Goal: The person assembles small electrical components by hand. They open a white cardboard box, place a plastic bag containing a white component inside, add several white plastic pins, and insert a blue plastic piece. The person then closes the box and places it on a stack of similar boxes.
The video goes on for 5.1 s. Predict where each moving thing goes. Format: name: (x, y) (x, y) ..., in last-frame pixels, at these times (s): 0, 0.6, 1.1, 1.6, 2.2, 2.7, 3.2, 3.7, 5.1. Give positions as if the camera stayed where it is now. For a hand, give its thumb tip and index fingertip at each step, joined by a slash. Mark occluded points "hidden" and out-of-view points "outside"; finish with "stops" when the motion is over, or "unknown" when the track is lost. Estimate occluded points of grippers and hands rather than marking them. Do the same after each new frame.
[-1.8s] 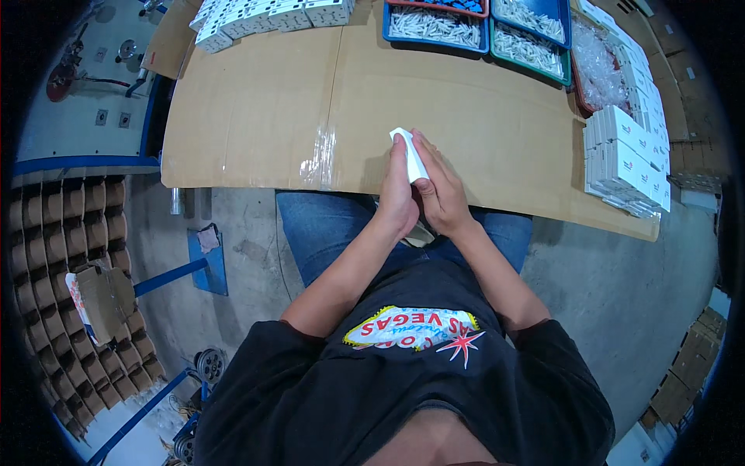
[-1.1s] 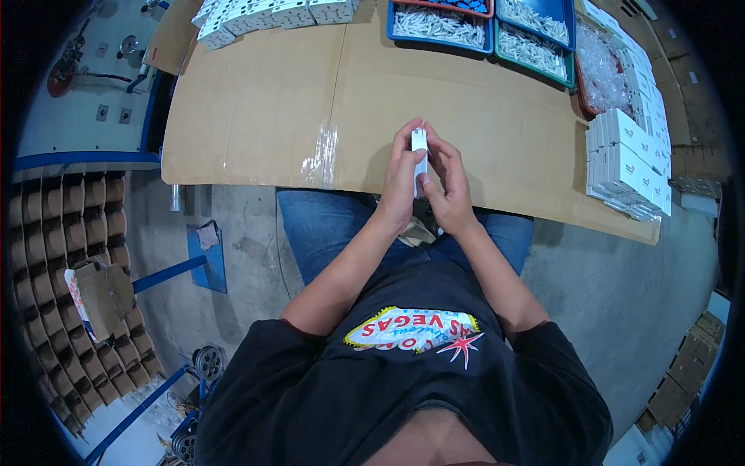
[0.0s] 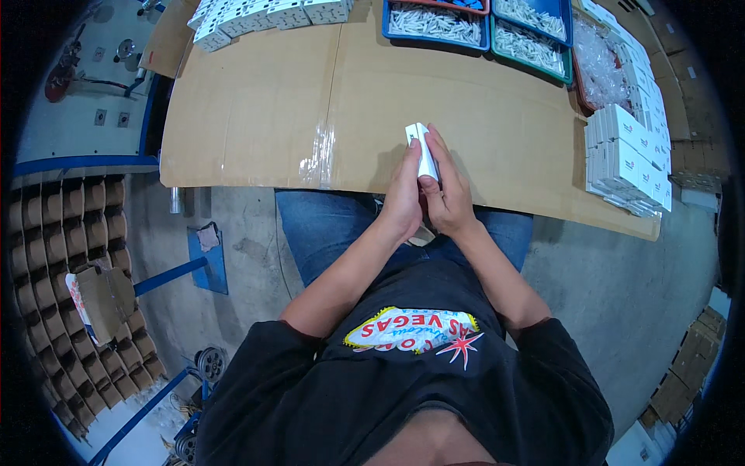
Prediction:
white square plastic housing base: (419, 153) (415, 148) (415, 163) (424, 161) (421, 163) (421, 166) (422, 167) (424, 157) (414, 123)
white square cover plate: (426, 150) (422, 144) (422, 161) (432, 161) (426, 162) (428, 156) (440, 141) (468, 147) (485, 135)
left hand: (410, 142)/(432, 142) (404, 136)/(428, 143) (395, 129)/(432, 144) (413, 141)/(436, 151) (409, 141)/(433, 146) (409, 138)/(436, 147) (403, 140)/(434, 145) (426, 159)/(411, 123) (412, 149)/(389, 109)
right hand: (421, 174)/(429, 135) (419, 170)/(423, 131) (411, 191)/(416, 140) (419, 181)/(426, 137) (420, 181)/(425, 139) (429, 172)/(426, 136) (459, 159)/(437, 131) (470, 149)/(479, 134) (487, 148)/(490, 127)

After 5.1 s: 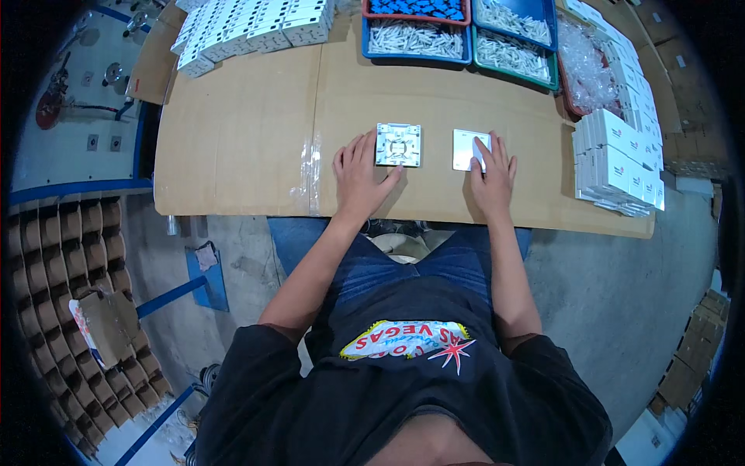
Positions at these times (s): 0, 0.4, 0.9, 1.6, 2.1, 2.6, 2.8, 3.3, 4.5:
small clear plastic bag: hidden hidden hidden hidden (607, 53) (581, 80) (477, 133) (430, 150) (427, 170)
left hand: (399, 169)/(374, 131) (395, 169)/(371, 130) (385, 170)/(366, 136) (385, 179)/(363, 146) (384, 176)/(368, 141) (373, 149)/(365, 135) (434, 142)/(434, 137) (410, 137)/(418, 144) (424, 171)/(420, 171)
right hand: (475, 161)/(476, 140) (470, 162)/(486, 139) (577, 94)/(578, 91) (597, 62)/(595, 58) (608, 58)/(610, 60) (583, 78)/(581, 69) (495, 139)/(492, 120) (469, 148)/(468, 134) (438, 168)/(437, 158)

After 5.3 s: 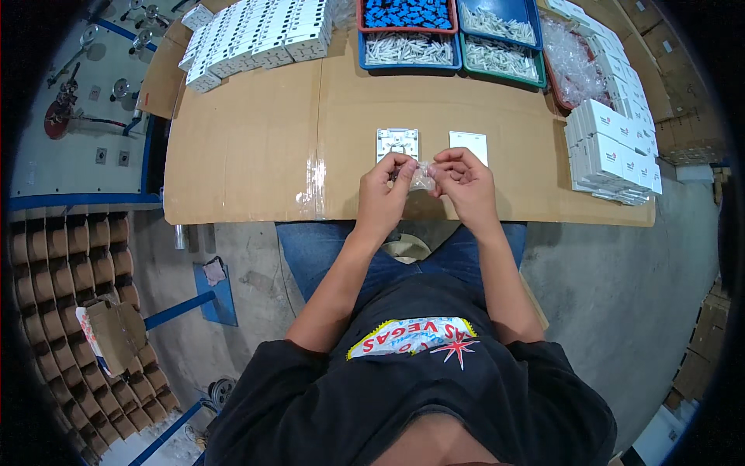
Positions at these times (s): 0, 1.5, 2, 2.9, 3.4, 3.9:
small clear plastic bag: (421, 176) (412, 186) (411, 178) (368, 162) (371, 162) (377, 158)
white plastic pin: hidden hidden hidden hidden (424, 43) (391, 142)
left hand: (412, 164)/(412, 167) (425, 191)/(425, 169) (419, 183)/(417, 164) (380, 158)/(365, 147) (387, 160)/(370, 146) (388, 163)/(376, 147)
right hand: (432, 168)/(431, 159) (425, 179)/(424, 179) (434, 168)/(427, 170) (420, 52)/(419, 50) (424, 45)/(423, 43) (391, 136)/(391, 133)

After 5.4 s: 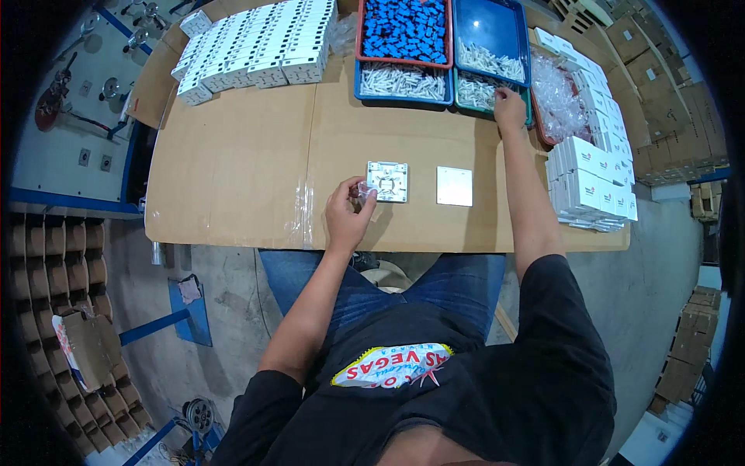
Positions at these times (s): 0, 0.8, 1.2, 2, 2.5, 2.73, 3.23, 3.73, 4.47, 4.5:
white plastic pin: (498, 94) (382, 178) (372, 184) hidden hidden hidden hidden hidden hidden hidden
right hand: (496, 93)/(495, 90) (383, 180)/(381, 175) (378, 185)/(374, 184) (370, 189)/(367, 187) (392, 161)/(387, 161) (470, 100)/(471, 97) (497, 66)/(495, 63) (494, 66)/(498, 67) (505, 72)/(506, 72) (500, 75)/(500, 76)

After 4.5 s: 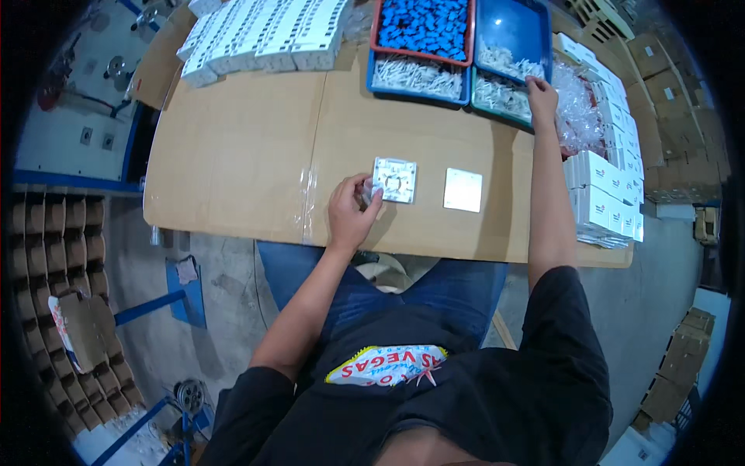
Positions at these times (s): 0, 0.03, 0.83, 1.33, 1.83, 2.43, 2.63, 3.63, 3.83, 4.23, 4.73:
small clear plastic bag: (365, 192) (366, 194) (370, 194) (371, 193) (371, 192) (373, 191) (370, 194) (368, 189) (365, 188) (365, 174) (395, 186)
white plastic pin: (527, 77) (521, 80) (377, 183) hidden hidden hidden hidden hidden hidden hidden hidden
white plastic pin: hidden hidden hidden hidden (450, 79) (392, 173) (377, 184) hidden hidden hidden hidden
white plastic pin: hidden hidden hidden hidden hidden hidden hidden hidden (522, 109) (521, 105) (431, 144)
left hand: (380, 193)/(369, 180) (380, 194)/(368, 180) (382, 196)/(373, 177) (384, 194)/(373, 178) (384, 194)/(373, 179) (385, 195)/(374, 178) (383, 195)/(374, 178) (378, 190)/(368, 177) (377, 189)/(367, 176) (359, 165)/(371, 153) (373, 157)/(424, 155)
right hand: (524, 76)/(525, 77) (519, 80)/(519, 80) (383, 184)/(382, 178) (447, 89)/(452, 89) (452, 83)/(454, 84) (398, 175)/(397, 167) (384, 184)/(385, 179) (519, 110)/(522, 112) (523, 108)/(526, 110) (522, 112)/(522, 105) (466, 146)/(464, 134)

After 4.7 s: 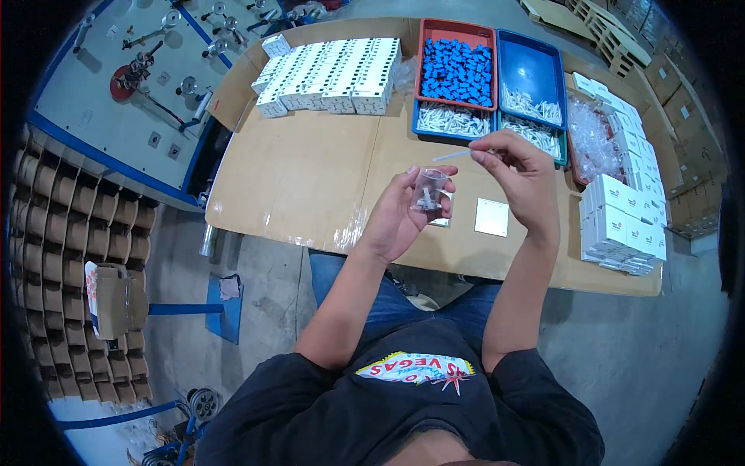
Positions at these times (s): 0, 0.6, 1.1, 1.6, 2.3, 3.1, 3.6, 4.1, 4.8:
small clear plastic bag: (428, 191) (439, 201) (429, 209) (437, 191) (432, 188) (422, 192) (426, 192) (425, 193) (434, 186)
white plastic pin: (453, 155) (449, 185) hidden hidden hidden hidden hidden hidden hidden
left hand: (412, 166)/(451, 169) (431, 184)/(454, 183) (422, 186)/(446, 186) (419, 183)/(422, 179) (417, 182)/(418, 174) (407, 184)/(407, 178) (414, 185)/(413, 178) (419, 187)/(419, 180) (411, 182)/(424, 183)
right hand: (477, 156)/(476, 147) (467, 187)/(468, 179) (443, 207)/(443, 196) (454, 182)/(455, 166) (445, 177)/(444, 172) (434, 182)/(435, 177) (435, 181)/(435, 178) (430, 183)/(431, 181) (444, 183)/(439, 179)

